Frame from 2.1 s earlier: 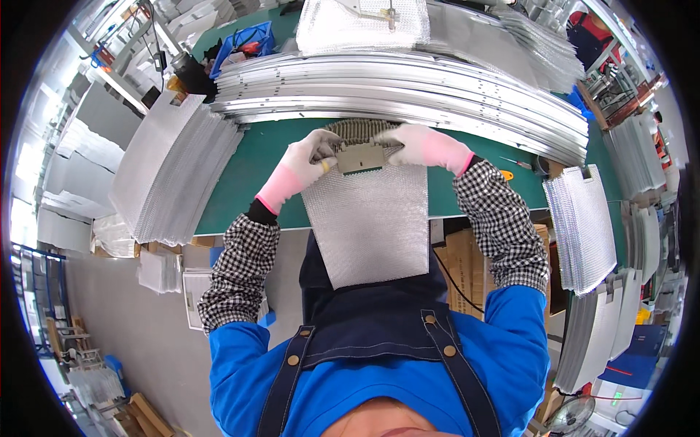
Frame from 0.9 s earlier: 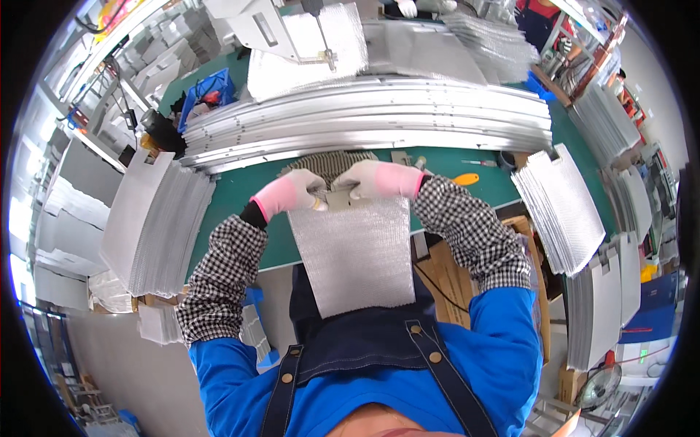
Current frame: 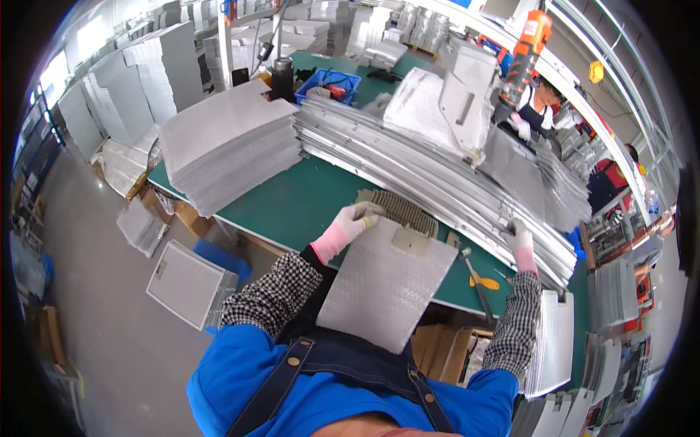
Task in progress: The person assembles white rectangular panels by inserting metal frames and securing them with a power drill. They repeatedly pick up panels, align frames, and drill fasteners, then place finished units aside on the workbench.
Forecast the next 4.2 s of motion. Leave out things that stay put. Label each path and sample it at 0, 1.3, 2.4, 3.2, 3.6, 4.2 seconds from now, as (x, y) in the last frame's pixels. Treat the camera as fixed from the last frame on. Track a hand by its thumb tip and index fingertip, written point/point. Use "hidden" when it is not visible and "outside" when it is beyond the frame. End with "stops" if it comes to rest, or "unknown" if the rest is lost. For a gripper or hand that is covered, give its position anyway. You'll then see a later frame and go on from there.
silver mesh filter panel: (383, 284) (380, 276) (384, 277) (361, 270) (363, 265) (351, 258)
small gray-beige latch plate: (412, 240) (407, 244) (406, 249) (346, 234) (353, 235) (344, 226)
long aluminum frame strip: (421, 184) (361, 218) (349, 217) (324, 219) (326, 220) (311, 212)
left hand: (376, 219)/(381, 213) (365, 226)/(367, 221) (333, 251)/(338, 233) (314, 225)/(306, 220) (324, 228)/(316, 222) (317, 220)/(312, 213)
right hand: (501, 235)/(507, 226) (403, 235)/(404, 225) (448, 257)/(458, 252) (401, 233)/(405, 230) (415, 232)/(418, 226) (401, 229)/(402, 226)

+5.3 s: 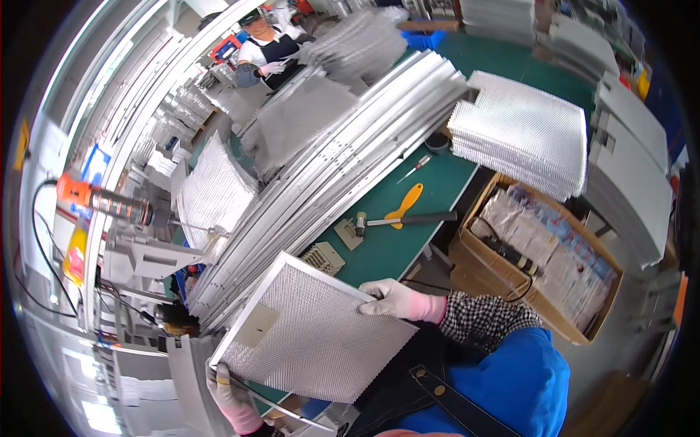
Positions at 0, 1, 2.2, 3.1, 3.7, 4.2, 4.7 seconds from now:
silver mesh filter panel: (312, 333) (325, 322) (314, 300) (263, 235) (352, 366) (348, 368) (345, 383)
small gray-beige latch plate: (256, 326) (267, 287) (266, 242) (223, 152) (320, 412) (319, 409) (318, 422)
long aluminum frame strip: (217, 358) (206, 325) (200, 266) (144, 193) (335, 436) (346, 436) outside
left hand: (218, 364)/(218, 354) (230, 353)/(233, 341) (275, 358)/(274, 343) (284, 344)/(272, 337) (289, 357)/(277, 344) (309, 350)/(304, 339) (306, 369)/(305, 356)
right hand: (358, 309)/(357, 307) (379, 300)/(370, 298) (374, 281)/(360, 274) (350, 212)/(339, 203) (327, 334)/(325, 317) (329, 325)/(327, 316) (317, 344)/(323, 330)

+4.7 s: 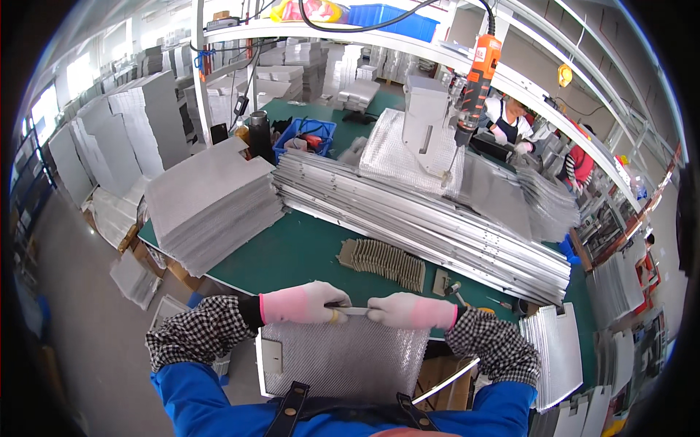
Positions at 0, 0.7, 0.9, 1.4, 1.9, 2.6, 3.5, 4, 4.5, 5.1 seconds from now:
silver mesh filter panel: (341, 358) (326, 354) (323, 355) (324, 358) (384, 283) (400, 298) (366, 339) (382, 341) (380, 341) (386, 346)
small gray-beige latch plate: (272, 355) hidden hidden hidden hidden (396, 334) (369, 384) (365, 387) (359, 386) (359, 385)
long aluminum frame strip: (262, 391) (243, 374) (240, 378) (245, 382) (469, 318) (457, 324) (414, 387) (406, 393) (399, 391) (401, 387)
left hand: (343, 320)/(344, 311) (372, 316)/(371, 305) (372, 324)/(368, 315) (366, 331)/(364, 316) (332, 235)/(333, 220) (316, 273)/(322, 267) (388, 290)/(385, 277) (391, 296)/(390, 286) (370, 296)/(364, 288) (384, 317)/(392, 301)
right hand: (369, 316)/(374, 313) (393, 317)/(395, 315) (393, 323)/(393, 320) (387, 330)/(385, 312) (472, 305)/(477, 291) (473, 284)/(471, 265) (401, 286)/(400, 281) (418, 300)/(419, 285) (409, 304)/(408, 297) (427, 320)/(406, 305)

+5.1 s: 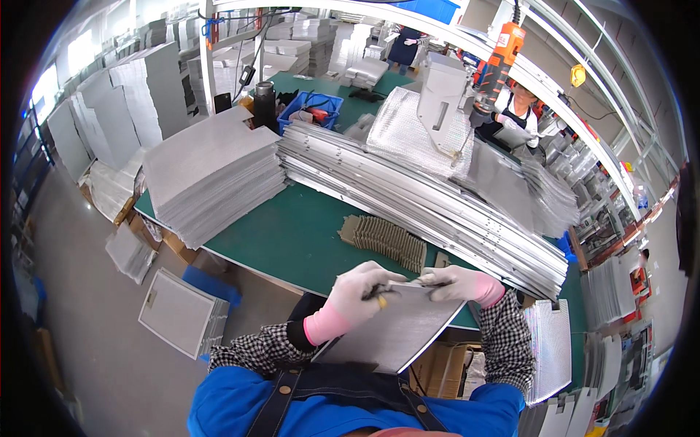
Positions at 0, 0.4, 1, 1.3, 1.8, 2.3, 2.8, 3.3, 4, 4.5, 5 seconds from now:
silver mesh filter panel: (388, 326) (381, 316) (378, 317) (375, 321) (383, 317) (321, 220) (322, 221) (331, 219) (327, 219) (324, 215) (321, 217)
small gray-beige latch plate: (358, 366) (358, 365) (360, 366) (360, 365) (313, 291) (269, 203) (268, 208) (279, 202) (277, 201) (271, 201) (267, 201)
long aluminum frame strip: (401, 369) (400, 372) (401, 375) (402, 374) (395, 368) (254, 157) (243, 165) (262, 157) (260, 156) (254, 157) (250, 157)
small black-handled mallet: (475, 287) (475, 287) (475, 287) (475, 287) (460, 284) (454, 283) (462, 289) (460, 283) (472, 239) (436, 282) (431, 281)
left hand: (389, 295)/(397, 279) (365, 261)/(369, 251) (355, 260)/(358, 245) (363, 261)/(359, 249) (387, 246)/(389, 246) (417, 253)/(412, 239) (417, 247)/(409, 224) (425, 246)/(417, 218) (421, 236)/(409, 221) (419, 238)/(407, 213) (418, 235)/(406, 214)
right hand: (430, 301)/(410, 285) (401, 281)/(396, 269) (380, 275)/(393, 263) (371, 273)/(382, 257) (395, 275)/(404, 252) (440, 292)/(447, 281) (458, 289)/(461, 281) (468, 263)/(465, 259) (448, 228)/(444, 214) (466, 255)/(447, 263) (460, 251)/(443, 262)

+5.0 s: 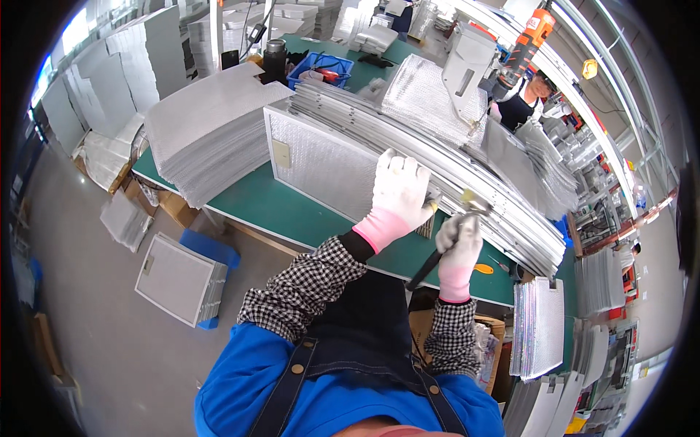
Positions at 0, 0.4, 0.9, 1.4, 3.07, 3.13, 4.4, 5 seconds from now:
silver mesh filter panel: (337, 173) (337, 173) (340, 170) (343, 169) (352, 171) (352, 171) (353, 172) (301, 249)
small gray-beige latch plate: (281, 154) (280, 152) (289, 147) (293, 147) (308, 147) (307, 147) (311, 148) (256, 198)
long aluminum frame strip: (266, 108) (262, 108) (279, 98) (280, 99) (301, 97) (301, 96) (302, 99) (212, 217)
small black-handled mallet: (446, 244) (432, 239) (507, 199) (480, 216) (478, 255) stops
orange power drill with gray screw feeder: (503, 66) (503, 66) (503, 66) (503, 66) (512, 123) (509, 122) (484, 117) (547, 147)
left hand: (433, 197)/(424, 176) (429, 193)/(420, 173) (426, 186)/(417, 172) (425, 192)/(422, 178) (439, 200)/(440, 179) (439, 200)/(441, 180) (438, 199)/(440, 189) (202, 202)/(215, 195)
right hand: (476, 216)/(458, 226) (444, 216)/(432, 227) (469, 182)/(468, 169) (455, 203)/(452, 190) (552, 67)/(544, 70) (549, 65)/(541, 68) (501, 114)/(511, 83) (578, 108)/(563, 101)

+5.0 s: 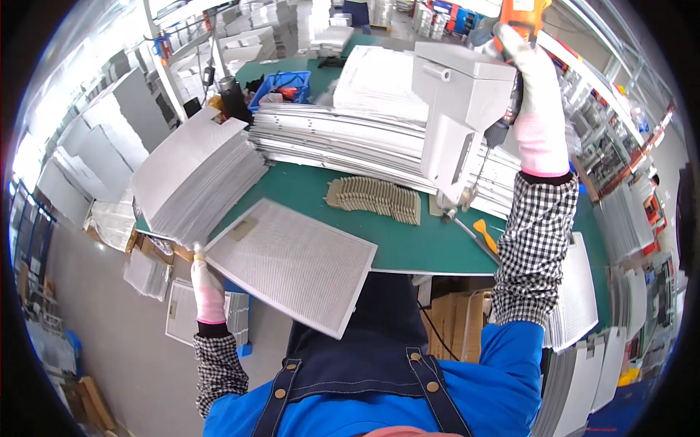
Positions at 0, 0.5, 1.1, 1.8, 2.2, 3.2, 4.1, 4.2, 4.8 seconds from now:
silver mesh filter panel: (295, 265) (365, 259) (367, 259) (371, 262) (373, 265) (375, 257) (373, 265) stops
small gray-beige latch plate: (243, 228) (374, 235) (376, 230) (361, 238) (368, 241) (387, 226) (380, 240) (382, 241) (383, 246)
long aluminum frame strip: (208, 255) (328, 217) (301, 215) (350, 223) (359, 226) (309, 207) (301, 219) stops
orange power drill with gray screw feeder: (492, 93) (519, 93) (448, 96) (473, 125) (442, 134) (428, 99) (396, 116) (389, 116) (382, 124)
left hand: (194, 245)/(206, 234) (328, 211)/(329, 211) (366, 226)/(367, 209) (348, 233)/(351, 215) (358, 235)/(359, 219) (376, 223)/(372, 207) (360, 237)/(364, 216) (368, 239)/(373, 214) (369, 240)/(370, 221)
right hand: (512, 34)/(497, 35) (529, 29)/(507, 29) (456, 46)/(442, 48) (478, 89)/(474, 84) (446, 102)/(440, 102) (442, 25)/(433, 38) (407, 41)/(392, 56) (400, 41)/(385, 58) (386, 46)/(373, 66)

